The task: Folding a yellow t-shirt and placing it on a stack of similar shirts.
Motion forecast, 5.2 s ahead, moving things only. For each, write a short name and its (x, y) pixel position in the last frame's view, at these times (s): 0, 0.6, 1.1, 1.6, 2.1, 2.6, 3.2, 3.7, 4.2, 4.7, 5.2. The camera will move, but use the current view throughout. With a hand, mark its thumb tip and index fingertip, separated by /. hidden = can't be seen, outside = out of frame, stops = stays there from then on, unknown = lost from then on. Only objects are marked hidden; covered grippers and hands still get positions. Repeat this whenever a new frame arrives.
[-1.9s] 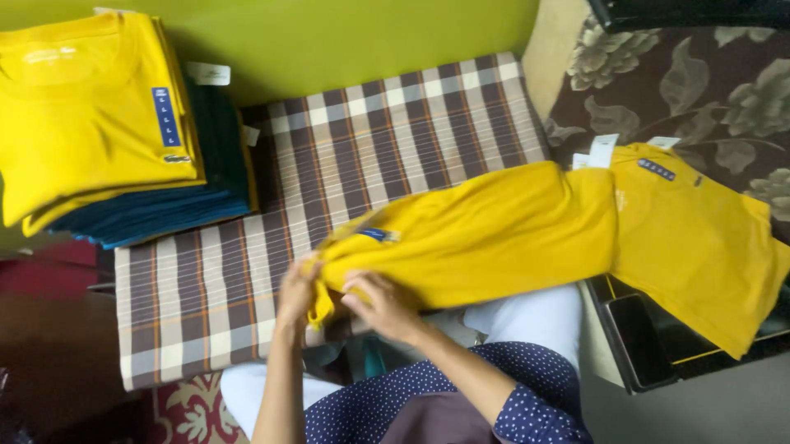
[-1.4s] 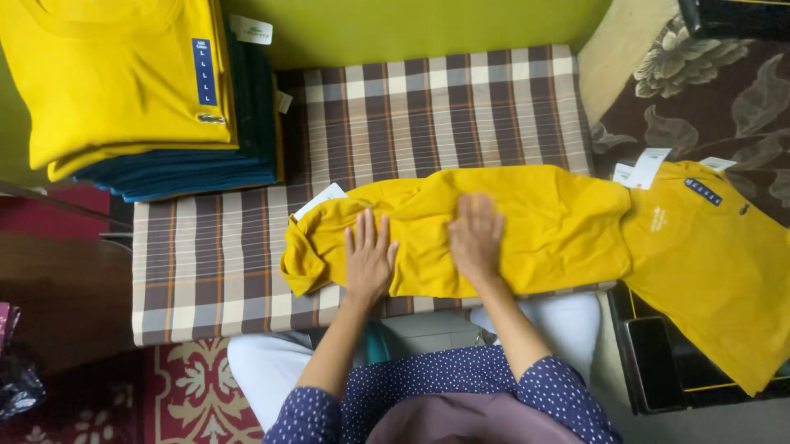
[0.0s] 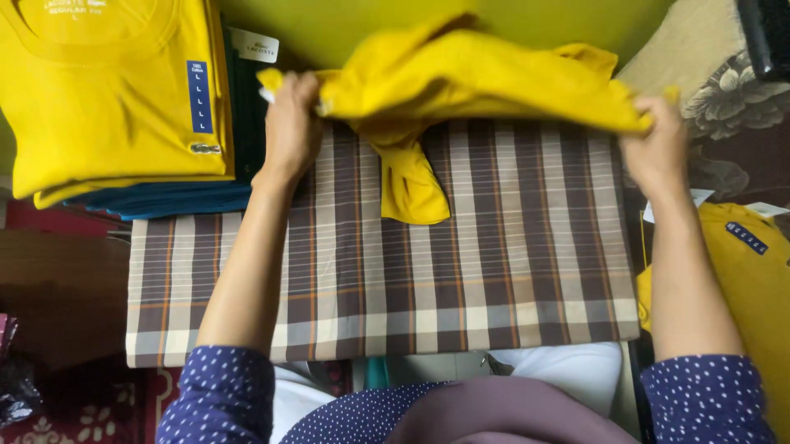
yellow t-shirt: (457, 84) (451, 170) (450, 179) (452, 161) (450, 175) (449, 217) (446, 222) (449, 220) (431, 230) (446, 219) (440, 208)
left hand: (311, 119)/(319, 95) (401, 167)/(377, 140) (332, 127)/(322, 118) (380, 195)/(381, 175) (310, 258)/(297, 262) (434, 277)/(433, 245) (347, 279)/(332, 253) (396, 263)/(382, 231) (333, 148)/(305, 124) (296, 96)/(294, 102) (444, 164)/(433, 134)
right hand: (629, 125)/(629, 110) (399, 193)/(407, 176) (528, 132)/(544, 117) (497, 193)/(502, 172) (587, 274)/(599, 276) (436, 258)/(434, 229) (493, 253)/(505, 222) (406, 274)/(400, 239) (527, 162)/(539, 135) (570, 102)/(581, 102) (448, 154)/(446, 127)

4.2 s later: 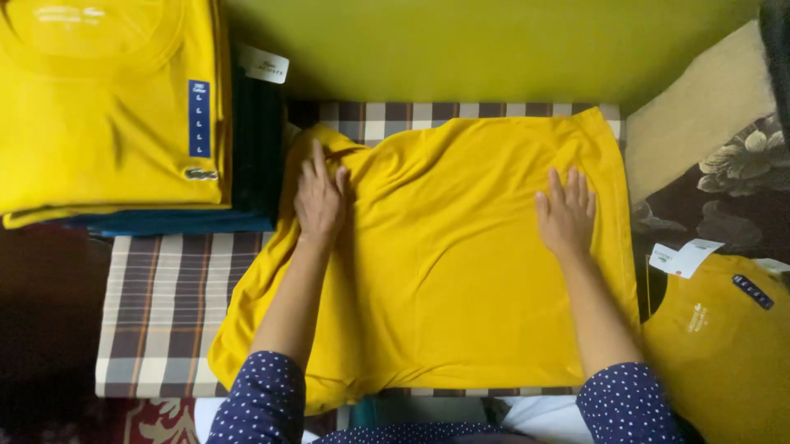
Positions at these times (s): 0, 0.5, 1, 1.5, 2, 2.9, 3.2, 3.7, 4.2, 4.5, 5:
yellow t-shirt: (438, 259) (454, 248) (450, 237) (452, 241) (453, 247) (451, 245) (459, 241) (464, 256) (473, 201) (475, 212) (470, 251)
left hand: (344, 168)/(316, 142) (308, 112)/(305, 117) (457, 193)/(446, 161) (442, 256)/(429, 223) (272, 285)/(223, 284) (259, 351)/(219, 351) (286, 366)/(247, 362) (264, 394)/(261, 392) (257, 256)/(236, 246) (211, 253)/(221, 260) (193, 322)/(196, 360)
right hand: (539, 196)/(553, 169) (583, 138)/(595, 138) (460, 182)/(459, 155) (448, 233)/(458, 203) (555, 277)/(579, 254) (476, 323)/(485, 289) (602, 348)/(613, 318) (628, 358)/(630, 334) (629, 261)/(627, 267) (630, 259)/(647, 282) (639, 304)/(659, 316)

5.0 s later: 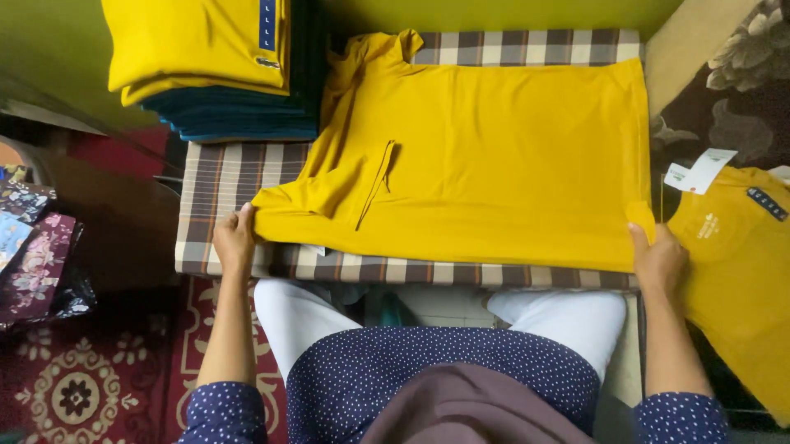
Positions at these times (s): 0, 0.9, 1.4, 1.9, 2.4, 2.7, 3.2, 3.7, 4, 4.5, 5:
yellow t-shirt: (475, 160) (476, 182) (473, 185) (443, 192) (447, 189) (442, 194) (442, 186) (436, 188) (444, 198) (435, 196) (449, 196)
left hand: (246, 204)/(246, 237) (437, 264)/(429, 231) (311, 244)/(276, 232) (286, 240)/(309, 240) (327, 220)/(328, 220) (303, 218)/(294, 203) (306, 174)/(292, 168) (275, 244)/(271, 250) (315, 251)/(306, 257) (314, 203)/(294, 186) (291, 167)/(275, 165)
right hand: (632, 224)/(652, 237) (510, 253)/(516, 222) (450, 257)/(452, 226) (340, 232)/(341, 226) (388, 216)/(404, 204) (402, 222)/(394, 205) (346, 249)/(337, 223) (377, 262)/(369, 242) (384, 249)/(375, 245) (373, 221)/(375, 194) (450, 192)/(453, 164)

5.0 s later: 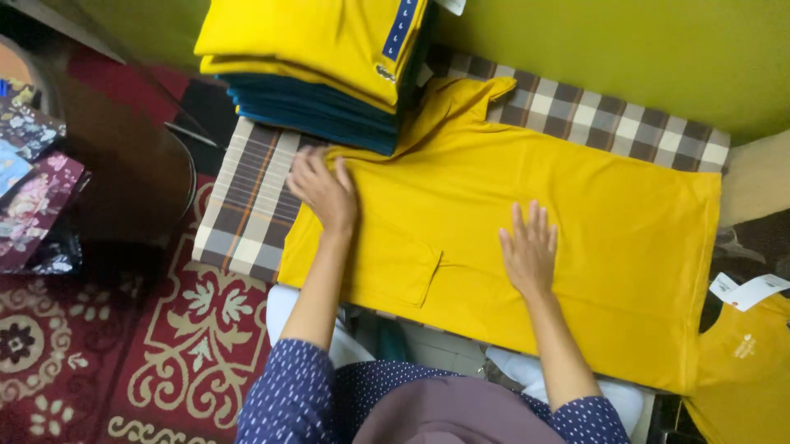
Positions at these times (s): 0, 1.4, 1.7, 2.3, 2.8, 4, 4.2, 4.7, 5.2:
yellow t-shirt: (506, 241) (507, 235) (500, 240) (507, 233) (503, 245) (495, 268) (499, 264) (486, 267) (488, 265)
left hand: (342, 159)/(325, 152) (514, 159)/(517, 134) (409, 124)/(388, 120) (499, 177)/(500, 149) (459, 139)/(458, 137) (519, 251)/(521, 232) (515, 235)/(513, 201) (488, 230)/(492, 206) (313, 164)/(344, 182)
right hand: (503, 234)/(515, 206) (549, 168)/(559, 143) (569, 169)/(580, 148) (491, 240)/(491, 209) (625, 189)/(637, 168) (571, 251)/(581, 233) (542, 248)/(559, 221) (495, 242)/(511, 214) (379, 260)/(380, 247)

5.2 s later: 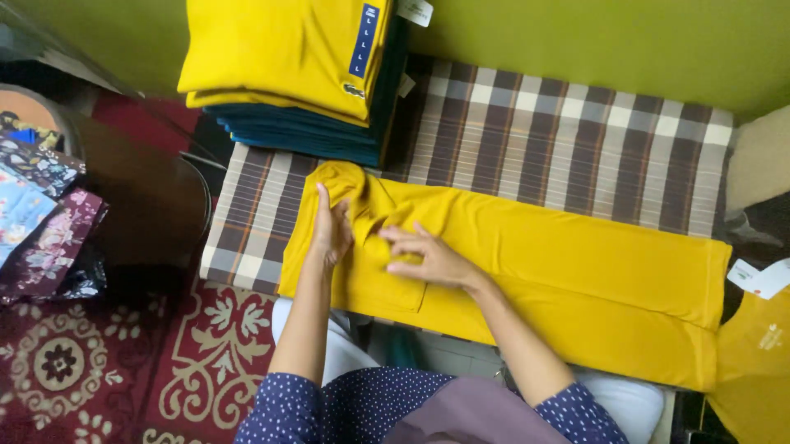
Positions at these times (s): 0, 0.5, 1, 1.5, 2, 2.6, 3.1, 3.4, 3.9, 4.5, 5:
left hand: (315, 183)/(349, 197) (324, 160)/(324, 162) (421, 210)/(407, 180) (371, 191)/(346, 168) (366, 193)/(344, 171) (329, 183)/(368, 208) (343, 201)/(346, 208) (343, 232)/(333, 241) (363, 188)/(346, 166) stops
right hand: (385, 273)/(386, 260) (495, 246)/(504, 217) (483, 234)/(490, 204) (629, 257)/(655, 241) (426, 244)/(422, 216) (437, 259)/(437, 259) (446, 211)/(452, 221) (446, 211)/(454, 214) (401, 221)/(411, 191) (541, 221)/(561, 198) (533, 239)/(546, 209)

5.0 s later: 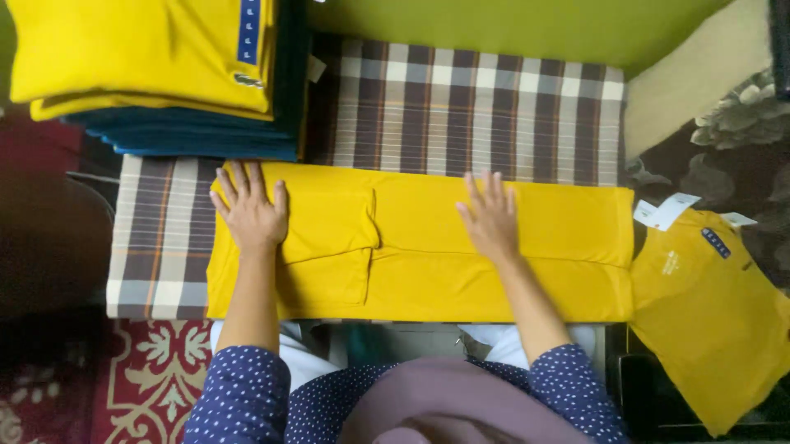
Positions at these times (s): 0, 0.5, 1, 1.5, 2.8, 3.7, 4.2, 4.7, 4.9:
left hand: (281, 184)/(254, 162) (284, 179)/(255, 158) (280, 179)/(252, 157) (279, 180)/(254, 160) (312, 202)/(291, 177) (446, 225)/(433, 194) (448, 223)/(433, 191) (509, 292)/(496, 251) (442, 305)/(416, 266)
right hand: (459, 206)/(467, 175) (571, 197)/(589, 176) (378, 266)/(378, 233) (501, 213)/(519, 197) (320, 204)/(312, 174) (502, 210)/(511, 182) (446, 254)/(451, 223) (577, 258)/(595, 237) (574, 260)/(593, 237)

